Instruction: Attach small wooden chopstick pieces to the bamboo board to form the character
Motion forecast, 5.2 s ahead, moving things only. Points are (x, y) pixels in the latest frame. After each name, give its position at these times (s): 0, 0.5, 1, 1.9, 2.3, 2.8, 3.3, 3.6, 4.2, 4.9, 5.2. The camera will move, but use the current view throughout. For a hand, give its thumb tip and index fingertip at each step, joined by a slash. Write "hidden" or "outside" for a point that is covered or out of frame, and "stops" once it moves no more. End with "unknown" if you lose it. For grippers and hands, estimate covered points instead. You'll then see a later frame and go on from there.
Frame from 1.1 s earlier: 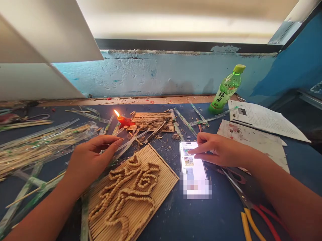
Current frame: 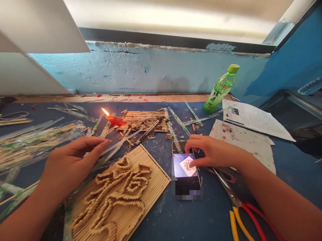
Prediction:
small wooden chopstick piece: hidden hidden hidden hidden hidden hidden (226, 151) (232, 150) (227, 141) (193, 174) (136, 167)
left hand: (109, 145)/(108, 145) (109, 148)/(108, 148) (109, 149)/(109, 148) (111, 150)/(113, 149) (107, 147)/(108, 145) (113, 149)/(112, 147) (110, 150)/(110, 146) (109, 150)/(108, 143) (108, 152)/(112, 149) (203, 198)/(199, 178) (134, 170)/(145, 168)
right hand: (191, 167)/(188, 157) (192, 177)/(182, 169) (189, 153)/(184, 153) (191, 146)/(189, 145) (224, 138)/(219, 135) (234, 155)/(229, 150) (226, 153)/(226, 150) (236, 154)/(234, 150) (228, 143)/(229, 139) (204, 169)/(198, 154) (225, 142)/(224, 136)

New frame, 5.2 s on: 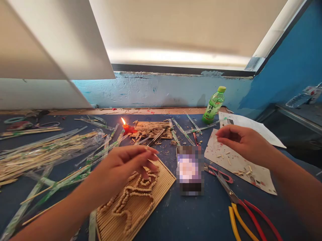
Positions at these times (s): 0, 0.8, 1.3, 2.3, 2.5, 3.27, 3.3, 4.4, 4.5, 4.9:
translucent glue stick: hidden hidden (131, 114) (135, 116) (137, 115) (141, 114) stops
small wooden chopstick piece: (153, 155) (115, 138) (110, 139) (115, 138) stops
left hand: (153, 155)/(158, 157) (115, 140)/(117, 143) (107, 136)/(111, 138) (113, 138)/(112, 138) (114, 138)/(112, 137) (114, 140)/(115, 140) stops
right hand: (218, 142)/(217, 138) (128, 149)/(130, 147) (135, 124)/(137, 125) (133, 115)/(132, 117) (134, 115)/(134, 116) (139, 114)/(139, 113) (139, 114)/(140, 113) unknown

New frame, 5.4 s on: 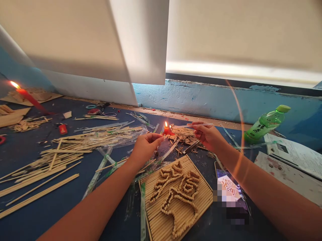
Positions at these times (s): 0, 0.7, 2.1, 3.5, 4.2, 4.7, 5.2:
translucent glue stick: (190, 126) (196, 134) (198, 134) (187, 150) (187, 152) (191, 155) (195, 159)
small wooden chopstick piece: (166, 137) (171, 140) (173, 141) (173, 151) (175, 151) (175, 151) (180, 161)
left hand: (166, 139)/(164, 141) (171, 143)/(169, 144) (174, 144)/(172, 146) (176, 153)/(173, 152) (175, 153)/(174, 153) (180, 153)/(174, 150) (177, 147)/(170, 145)
right hand: (192, 125)/(191, 125) (198, 136)/(198, 134) (201, 135)/(199, 135) (179, 151)/(177, 154) (179, 151)/(177, 155) (179, 151)/(178, 155) (185, 163)/(182, 163)

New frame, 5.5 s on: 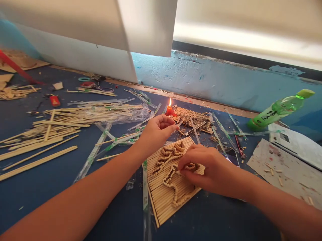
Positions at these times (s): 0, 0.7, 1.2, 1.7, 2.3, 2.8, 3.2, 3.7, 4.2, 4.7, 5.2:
left hand: (181, 126)/(176, 126) (181, 128)/(177, 127) (181, 129)/(177, 127) (181, 129)/(177, 127) (181, 129)/(178, 128) (180, 129)/(177, 127) (180, 129)/(178, 127) (181, 130)/(178, 128) (181, 130)/(177, 128) (183, 128)/(178, 130) (182, 134)/(176, 136)
right hand: (186, 172)/(182, 175) (177, 177)/(176, 179) (176, 176)/(176, 179) (177, 175)/(176, 179) (175, 176)/(175, 178) (178, 178)/(176, 178) (180, 178)/(176, 177) (181, 180)/(176, 178) (194, 171)/(184, 165) (270, 149)/(269, 147) (266, 150)/(264, 150)

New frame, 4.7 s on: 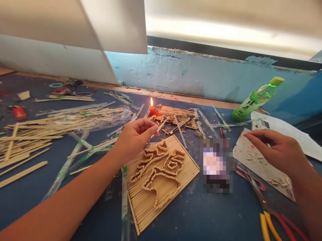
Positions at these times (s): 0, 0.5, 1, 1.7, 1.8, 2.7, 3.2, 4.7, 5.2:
square bamboo board with raised character: (158, 176) (158, 176) (158, 176) (160, 175) (160, 176) (161, 177) (164, 173) (167, 171) (167, 171)
left hand: (160, 128)/(156, 130) (160, 135)/(156, 137) (155, 143)/(152, 151) (154, 141)/(143, 153) (153, 142)/(142, 154) (152, 148)/(147, 153) (152, 148)/(147, 153) (157, 137)/(153, 139) (157, 137)/(153, 140)
right hand: (248, 138)/(248, 136) (246, 139)/(245, 140) (241, 141)/(240, 142) (206, 179)/(198, 184) (205, 174)/(195, 177) (201, 173)/(192, 175) (203, 166)/(192, 169) (274, 182)/(271, 186) (273, 180)/(270, 183)

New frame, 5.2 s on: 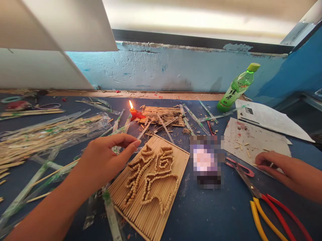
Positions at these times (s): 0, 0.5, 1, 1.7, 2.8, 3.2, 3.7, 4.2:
small wooden chopstick piece: hidden hidden hidden hidden (246, 144) (242, 155) (219, 160) (154, 161)
left hand: (138, 144)/(136, 148) (139, 145)/(137, 149) (141, 146)/(138, 149) (142, 148)/(138, 149) (143, 148)/(141, 153) (145, 149)/(141, 153) (149, 152)/(147, 153) (156, 166)/(160, 167)
right hand: (261, 165)/(258, 169) (262, 168)/(257, 170) (258, 162)/(253, 158) (258, 150)/(259, 147) (254, 146)/(247, 142) (246, 158)/(244, 155) (227, 161)/(225, 155) (160, 163)/(157, 162)

